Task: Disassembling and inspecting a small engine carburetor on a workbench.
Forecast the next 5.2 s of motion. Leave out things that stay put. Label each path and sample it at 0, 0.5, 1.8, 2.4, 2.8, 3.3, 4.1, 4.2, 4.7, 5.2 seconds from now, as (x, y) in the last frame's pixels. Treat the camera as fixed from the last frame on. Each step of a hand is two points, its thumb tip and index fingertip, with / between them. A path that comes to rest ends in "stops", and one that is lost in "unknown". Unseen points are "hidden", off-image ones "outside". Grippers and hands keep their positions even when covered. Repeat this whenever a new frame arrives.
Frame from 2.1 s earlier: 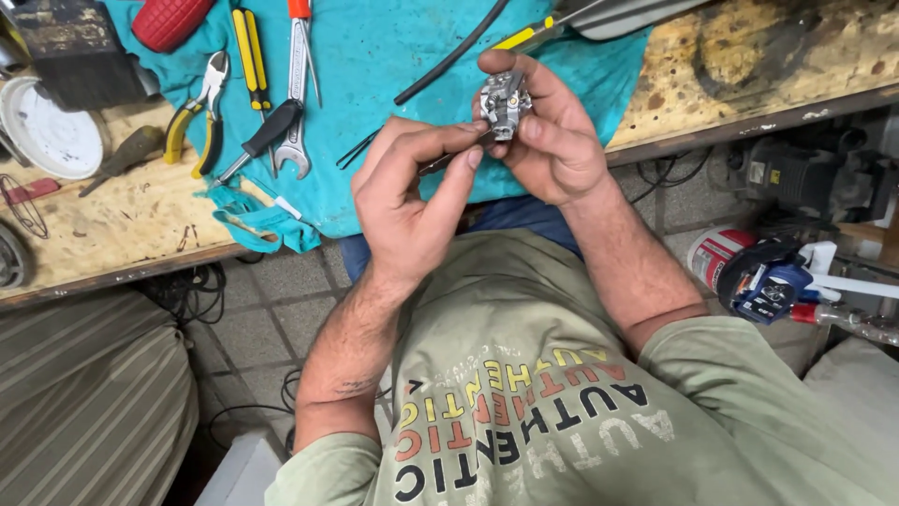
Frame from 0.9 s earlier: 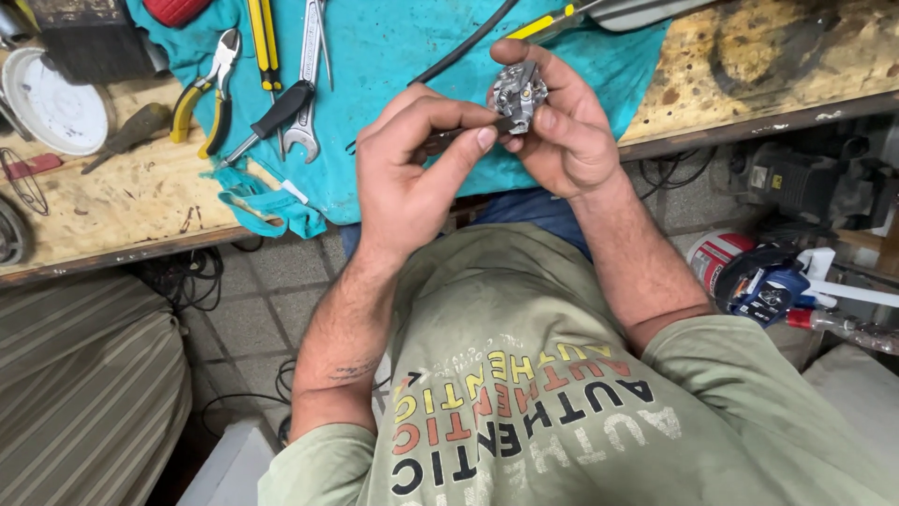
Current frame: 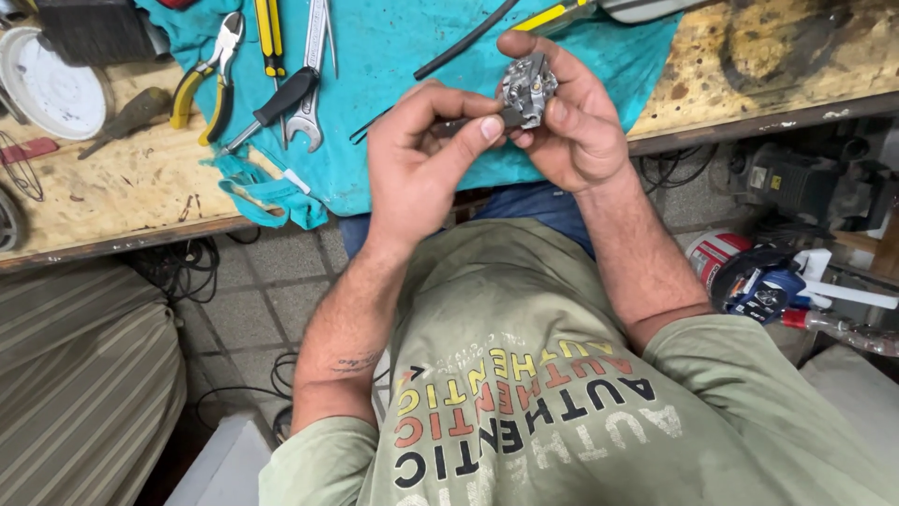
flat utility knife blade: (478, 121) (483, 137) (482, 134) (472, 139) (368, 118) (364, 63) stops
black tweezers: (368, 128) (368, 128) (368, 128) (368, 128) hidden hidden (473, 149) (475, 146) (469, 148) (469, 149)
left hand: (492, 131)/(487, 113) (499, 143)/(495, 124) (491, 138)/(490, 122) (483, 144)/(478, 129) (402, 101)/(400, 96) (371, 112)/(362, 96) (485, 161)/(480, 135) (488, 158)/(485, 137) (491, 148)/(497, 129) (491, 150)/(501, 124)
right hand: (548, 112)/(509, 42) (546, 114)/(509, 41) (542, 110)/(498, 47) (544, 111)/(496, 44) (546, 104)/(503, 36) (543, 99)/(505, 32) (547, 98)/(508, 35) (548, 96)/(510, 34) (544, 94)/(502, 36) (540, 95)/(499, 38)

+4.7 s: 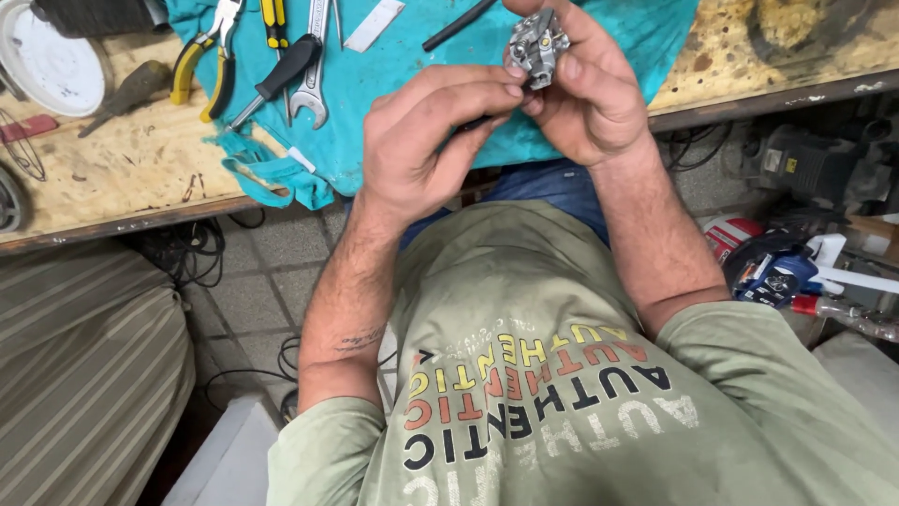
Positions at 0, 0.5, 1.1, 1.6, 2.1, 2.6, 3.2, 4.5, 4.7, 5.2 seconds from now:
black tweezers: (480, 121) (480, 122) (492, 125) (469, 114) (446, 103) (462, 103) (503, 93) (494, 110) (497, 118) hidden
left hand: (503, 121)/(512, 100) (503, 124)/(516, 95) (508, 124)/(527, 99) (506, 123)/(518, 105) (468, 106)/(471, 86) (489, 105)/(485, 82) (513, 106)/(509, 77) (511, 107)/(498, 84) (514, 110)/(503, 87) (515, 114)/(506, 90)
right hand: (560, 66)/(517, 3) (556, 66)/(514, 5) (555, 69)/(517, 4) (551, 71)/(517, 5) (564, 67)/(527, 8) (572, 57)/(534, 10) stops

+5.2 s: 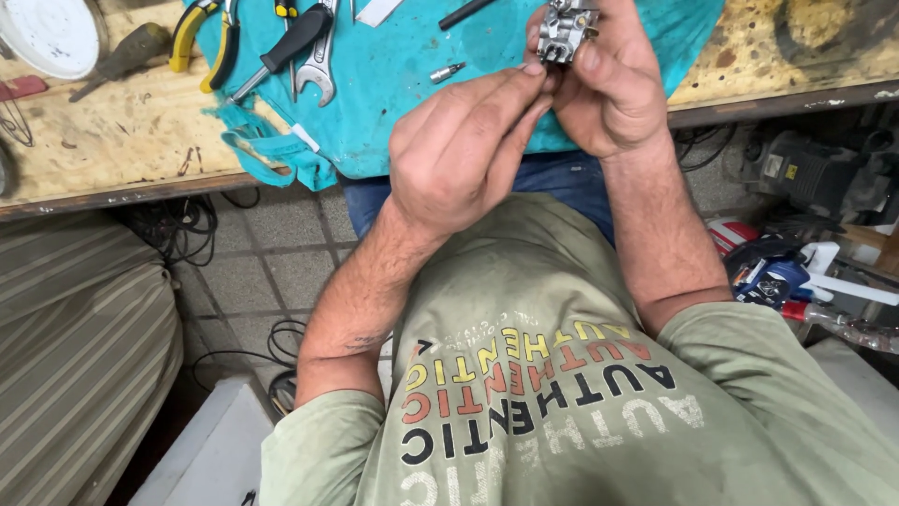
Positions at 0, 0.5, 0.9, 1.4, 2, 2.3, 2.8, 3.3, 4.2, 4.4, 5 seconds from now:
black tweezers: hidden hidden hidden (503, 77) (513, 92) (510, 89) (505, 83) (501, 78) (490, 55) (449, 41) (438, 48)
left hand: (539, 101)/(534, 75) (536, 97)/(534, 69) (532, 95)/(530, 71) (510, 88)/(504, 61) (521, 101)/(512, 71) (529, 101)/(523, 76) (527, 100)/(520, 76) (511, 89)/(507, 61) (474, 62)/(488, 39) (447, 53)/(448, 25) (446, 60)/(431, 46)

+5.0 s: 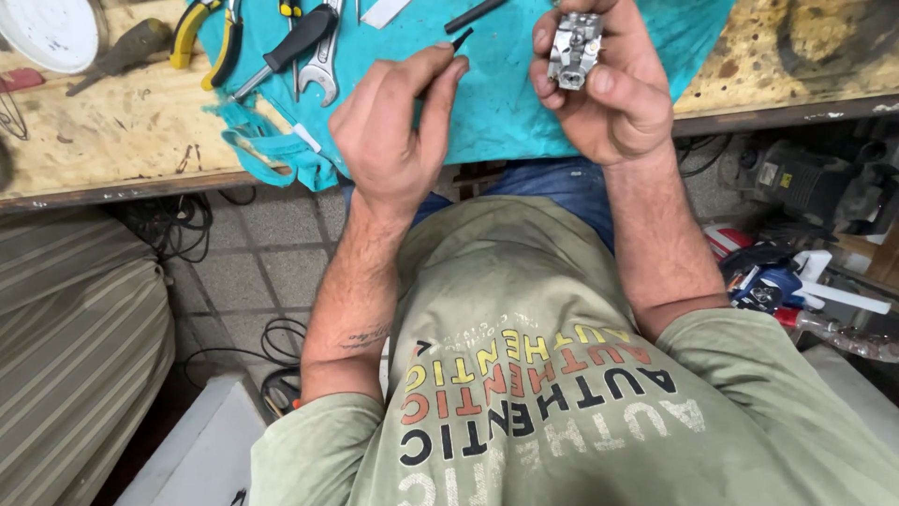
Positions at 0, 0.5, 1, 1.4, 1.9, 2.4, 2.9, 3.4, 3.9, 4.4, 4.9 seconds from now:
black tweezers: (449, 51) (439, 69) (467, 62) (465, 82) (442, 76) (443, 82) (395, 44) (412, 28) (411, 39) stops
small silver screwdriver bit: (451, 77) (451, 77) (451, 77) (451, 77) (451, 77) (451, 77) (451, 77) (451, 77) (450, 81) (460, 81) (502, 103)
left hand: (457, 63)/(444, 49) (451, 82)/(443, 79) (474, 94)/(470, 69) (470, 97)/(462, 70) (451, 87)/(443, 65) (454, 91)/(445, 66) (401, 62)/(392, 59) (421, 59)/(412, 48) (452, 86)/(442, 65) (471, 92)/(452, 65) (514, 119)/(495, 95)

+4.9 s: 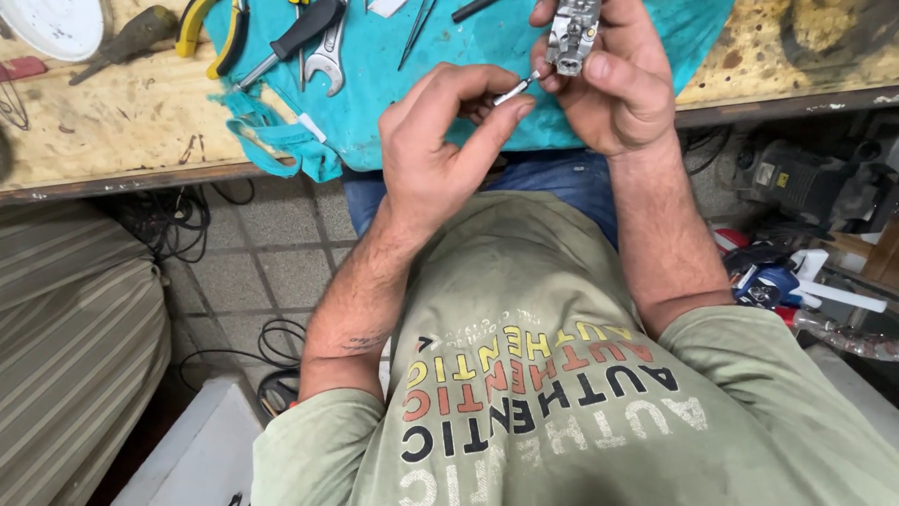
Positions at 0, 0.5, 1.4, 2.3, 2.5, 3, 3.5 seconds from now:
small silver screwdriver bit: (515, 89) (538, 77) (551, 70) (550, 71) (549, 70) hidden hidden
left hand: (525, 107)/(507, 82) (531, 101)/(530, 62) (541, 89)/(541, 56) (541, 82)/(541, 50) stops

